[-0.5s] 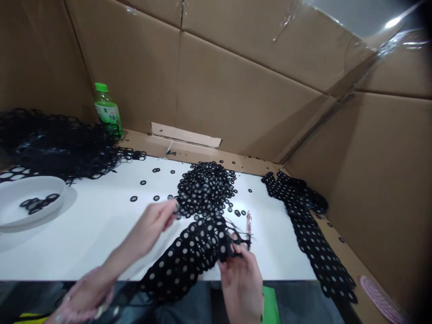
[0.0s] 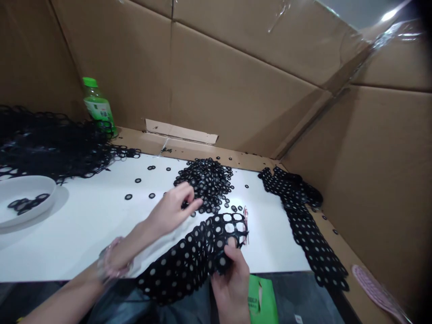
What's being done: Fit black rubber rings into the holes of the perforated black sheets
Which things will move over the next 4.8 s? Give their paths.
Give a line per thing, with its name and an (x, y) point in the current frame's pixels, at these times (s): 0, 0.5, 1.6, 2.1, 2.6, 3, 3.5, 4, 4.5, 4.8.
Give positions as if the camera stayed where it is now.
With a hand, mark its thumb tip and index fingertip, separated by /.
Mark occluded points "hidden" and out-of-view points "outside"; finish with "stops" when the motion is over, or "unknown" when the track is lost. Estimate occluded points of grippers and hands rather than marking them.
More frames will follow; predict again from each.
perforated black rubber sheet: (194, 256) (193, 258) (196, 262) (193, 272) (200, 272) (208, 268) (181, 286) (189, 287) (187, 261) (180, 259)
left hand: (200, 201)/(190, 207) (189, 200)/(180, 218) (185, 191)/(177, 202) (214, 240)/(196, 245) (205, 224)/(208, 244) (208, 230)/(205, 237) (207, 236)/(201, 253) (210, 242)/(198, 247) (185, 175)/(184, 184) (195, 188)/(194, 187)
right hand: (224, 246)/(228, 238) (222, 249)/(226, 255) (225, 251)/(216, 247) (206, 275)/(211, 264) (216, 259)/(211, 256) (222, 249)/(218, 234) (264, 295)/(224, 250) (206, 241)/(204, 251) (225, 222)/(219, 230) (212, 228)/(215, 218)

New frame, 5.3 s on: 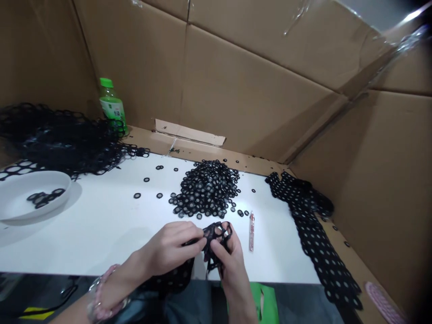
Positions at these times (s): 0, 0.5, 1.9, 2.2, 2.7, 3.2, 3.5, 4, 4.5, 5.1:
perforated black rubber sheet: (196, 256) (191, 254) (194, 260) (196, 261) (202, 266) (209, 271) (211, 274) (208, 270) (203, 288) (206, 284)
left hand: (196, 243)/(203, 250) (202, 212)/(196, 224) (198, 190)/(199, 193) (205, 197)/(204, 198) (213, 241)/(202, 255) (202, 195)/(200, 197) (213, 215)/(205, 215) (216, 237)/(208, 252) (196, 198)/(198, 197) (213, 254)/(213, 261)
right hand: (213, 239)/(219, 229) (211, 240)/(220, 230) (225, 247)/(230, 233) (226, 247)/(231, 232) (220, 251)/(231, 233) unknown

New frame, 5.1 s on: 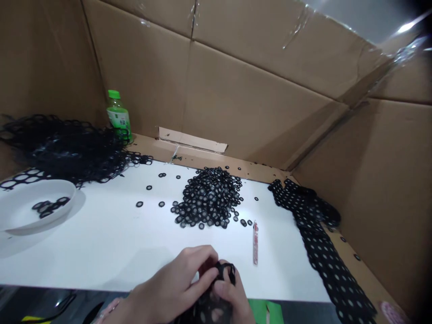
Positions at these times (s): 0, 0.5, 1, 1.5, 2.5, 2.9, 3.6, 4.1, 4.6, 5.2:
perforated black rubber sheet: (209, 302) (206, 291) (203, 308) (201, 291) (220, 303) (213, 311) (195, 293) (207, 281) (209, 282) (217, 272)
left hand: (216, 269)/(216, 277) (202, 278)/(205, 276) (213, 276)/(215, 270) (211, 251)/(212, 264) (222, 275)/(220, 272) (219, 263)/(212, 281) (211, 256)/(199, 266) (192, 196)/(184, 210) (206, 201)/(198, 208) (197, 201)/(191, 215)

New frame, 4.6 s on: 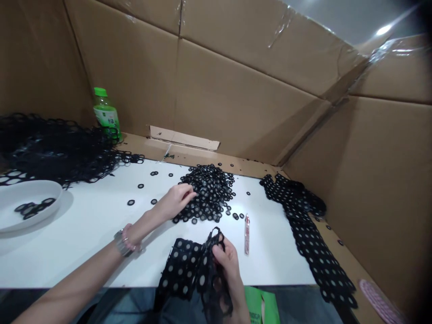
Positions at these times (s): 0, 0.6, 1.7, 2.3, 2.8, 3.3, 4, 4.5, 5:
perforated black rubber sheet: (199, 270) (207, 261) (202, 258) (202, 255) (205, 252) (210, 263) (203, 272) (210, 268) (205, 267)
left hand: (197, 196)/(189, 203) (187, 195)/(181, 210) (204, 228)/(197, 245) (200, 206)/(194, 208) (203, 229)/(194, 248) (199, 194)/(197, 195) (213, 254)/(193, 254) (184, 192)/(177, 205) (210, 229)/(195, 229)
right hand: (213, 242)/(209, 242) (228, 241)/(221, 236) (211, 245)/(215, 235) (219, 249)/(223, 231) (213, 248)/(222, 230) (229, 246)/(222, 240) (213, 244)/(211, 255) (230, 242)/(223, 239) (214, 250)/(217, 246)

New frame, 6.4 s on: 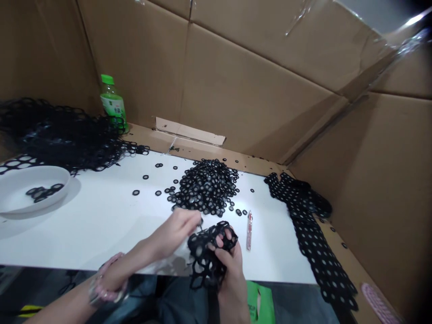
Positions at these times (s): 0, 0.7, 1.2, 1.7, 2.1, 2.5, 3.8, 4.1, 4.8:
perforated black rubber sheet: (210, 253) (210, 259) (209, 259) (209, 253) (208, 256) (213, 258) (216, 247) stops
left hand: (198, 210)/(186, 227) (219, 229)/(220, 226) (214, 221)/(207, 233) (203, 191)/(198, 193) (217, 242)/(208, 247) (194, 187)/(190, 194) (202, 188)/(201, 187) (214, 247)/(202, 247) (210, 238)/(201, 248)
right hand: (219, 248)/(227, 233) (225, 235)/(220, 229) (222, 235)/(219, 234) (218, 247)/(223, 242) (214, 238)/(221, 243) (227, 239)/(228, 232) (226, 229)/(230, 230) (230, 229)/(234, 233) (226, 229)/(224, 229)

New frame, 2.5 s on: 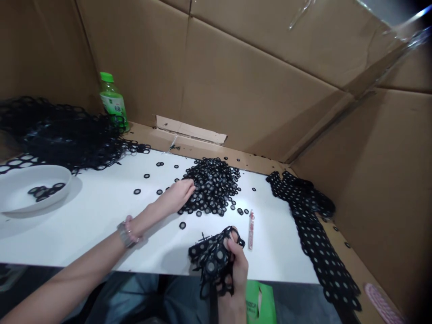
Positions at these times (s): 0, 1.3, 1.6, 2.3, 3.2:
perforated black rubber sheet: (214, 257) (217, 246) (220, 246) (218, 246) (225, 253)
left hand: (194, 186)/(191, 193) (203, 188)/(202, 186) (216, 247)/(204, 247) (211, 238)/(202, 247) (189, 184)/(189, 196)
right hand: (228, 239)/(229, 232) (227, 229)/(231, 230) (232, 229)/(235, 233) (227, 229)/(226, 229) (234, 240)/(233, 239)

